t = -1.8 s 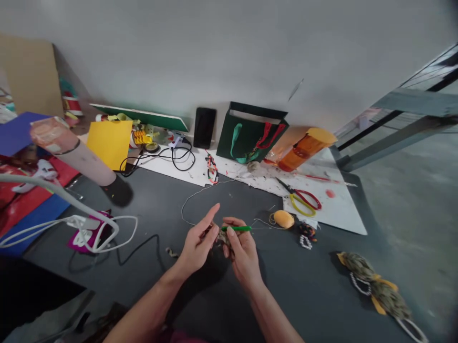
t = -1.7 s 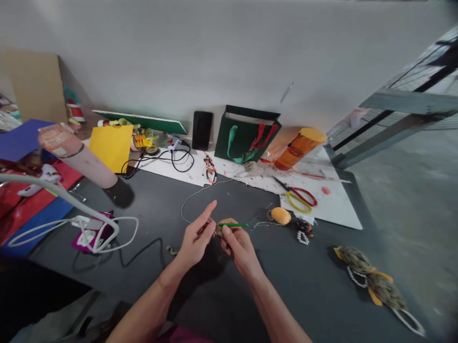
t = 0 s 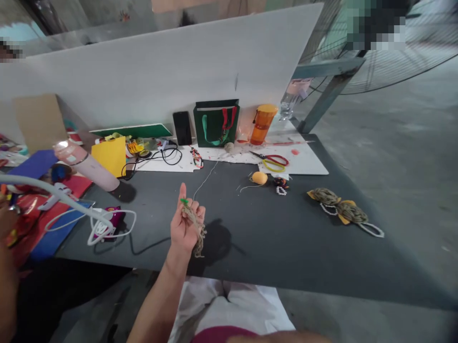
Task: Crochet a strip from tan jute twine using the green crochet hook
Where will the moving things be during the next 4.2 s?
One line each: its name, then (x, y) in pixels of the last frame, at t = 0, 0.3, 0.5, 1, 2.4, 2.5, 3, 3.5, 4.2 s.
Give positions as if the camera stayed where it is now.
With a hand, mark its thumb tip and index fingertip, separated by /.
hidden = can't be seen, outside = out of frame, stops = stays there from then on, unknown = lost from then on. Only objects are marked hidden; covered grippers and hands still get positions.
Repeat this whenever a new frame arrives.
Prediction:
green crochet hook: (185, 202) (192, 174) (191, 176) (202, 188) (204, 183) (205, 181) (202, 182) (203, 180) (220, 184)
crocheted tan jute twine strip: (196, 225) (200, 197) (198, 196) (199, 202) (213, 191) (214, 189) (218, 185) (218, 183) (210, 192)
left hand: (187, 199)/(177, 181) (192, 175)/(188, 163) (192, 176)/(188, 165) (194, 185)/(194, 174) (194, 177)/(194, 172) (193, 177)/(194, 172) (194, 179)/(195, 173) (194, 178)/(192, 171) (205, 182)/(203, 174)

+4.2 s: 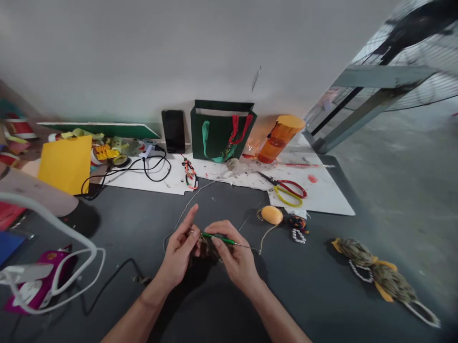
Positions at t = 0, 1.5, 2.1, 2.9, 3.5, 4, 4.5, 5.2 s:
green crochet hook: (222, 239) (245, 256) (250, 262) (246, 256) (249, 278) (252, 253) (240, 296) (246, 259)
crocheted tan jute twine strip: (206, 248) (229, 275) (227, 271) (225, 278) (224, 278) (228, 285) (222, 282) (225, 287)
left hand: (199, 228)/(196, 206) (221, 260)/(208, 215) (218, 266)/(210, 219) (221, 277)/(221, 229) (218, 262)/(213, 222) (221, 272)/(221, 233) (220, 265)/(215, 226) (223, 275)/(222, 235)
right hand: (212, 240)/(205, 234) (228, 255)/(226, 253) (232, 257)/(229, 258) (234, 257)/(232, 255) (229, 265)/(224, 266) (240, 254)/(235, 254) (224, 270)/(217, 272) (235, 256)/(228, 256)

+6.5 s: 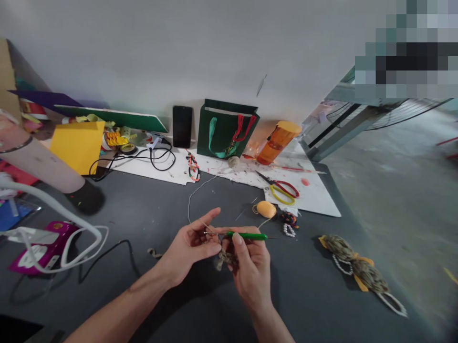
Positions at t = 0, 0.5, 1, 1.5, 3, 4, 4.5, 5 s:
green crochet hook: (245, 235) (249, 242) (251, 236) (261, 232) (260, 245) (248, 243) (253, 231) (239, 253)
crocheted tan jute twine strip: (225, 257) (227, 246) (229, 247) (233, 249) (232, 249) (225, 249) (226, 255) (217, 248)
left hand: (224, 247)/(218, 210) (223, 247)/(208, 199) (220, 240)/(207, 198) (219, 241)/(208, 197) (215, 238)/(208, 204) (219, 240)/(213, 207) (218, 244)/(221, 214) (217, 237)/(214, 207)
right hand: (233, 231)/(227, 233) (232, 234)/(234, 236) (238, 232)/(238, 235) (252, 229)/(246, 235) (245, 239)/(239, 237) (234, 238)/(228, 237) (243, 229)/(237, 233) (226, 242)/(220, 241)

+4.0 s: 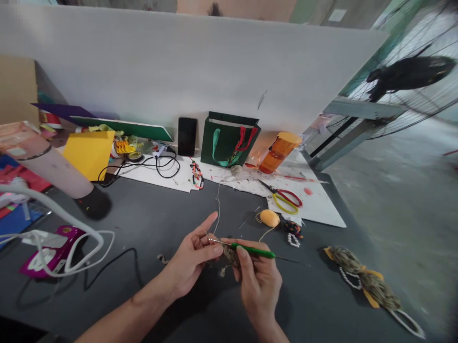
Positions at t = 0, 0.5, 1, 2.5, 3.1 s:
green crochet hook: (252, 251) (257, 239) (243, 261) (248, 246) (252, 239)
crocheted tan jute twine strip: (229, 256) (230, 263) (221, 255) (228, 272) (234, 255)
left hand: (223, 247)/(217, 214) (222, 251)/(225, 222) (222, 244)/(218, 214) (226, 262)/(233, 232) (226, 251)/(225, 221)
right hand: (238, 245)/(232, 244) (247, 237)/(240, 241) (230, 250)/(225, 248) (239, 243)/(233, 247) (243, 236)/(239, 238)

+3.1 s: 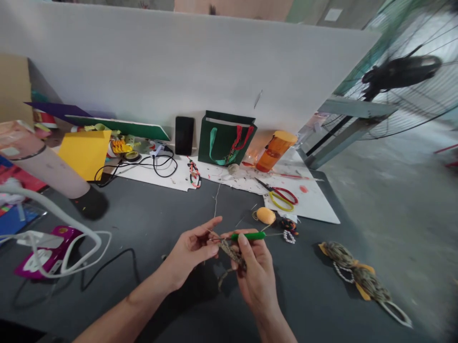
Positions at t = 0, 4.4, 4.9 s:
green crochet hook: (248, 236) (228, 223) (229, 223)
crocheted tan jute twine strip: (230, 252) (225, 240) (224, 243)
left hand: (223, 249)/(222, 220) (217, 211)/(217, 204) (218, 231)/(220, 216)
right hand: (239, 234)/(236, 236) (228, 223)/(223, 224) (226, 225)/(223, 224)

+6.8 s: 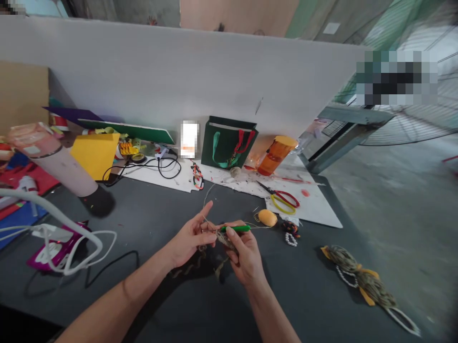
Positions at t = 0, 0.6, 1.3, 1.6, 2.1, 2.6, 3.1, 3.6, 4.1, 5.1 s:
green crochet hook: (235, 229) (233, 230) (237, 227) (234, 231) (242, 237) (242, 239) (245, 238) (247, 238) (241, 246) (248, 242)
crocheted tan jute twine strip: (223, 239) (218, 244) (223, 239) (222, 243) (221, 239) (225, 246) (232, 250) (230, 248) (222, 247) (231, 247)
left hand: (218, 236)/(215, 202) (221, 239)/(209, 195) (220, 237)/(215, 197) (220, 237)/(217, 199) (226, 247)/(220, 202) (227, 255)/(224, 206) (228, 251)/(219, 203) (227, 246)/(219, 205) (225, 237)/(217, 204) (226, 244)/(217, 205)
right hand: (226, 227)/(226, 229) (219, 232)/(223, 228) (229, 227)/(223, 225) (225, 232)/(220, 228) (226, 237)/(225, 234) (228, 240)/(224, 236) (237, 239)/(230, 234) (236, 237)/(230, 234) (224, 243)/(227, 240) (236, 240)/(234, 239)

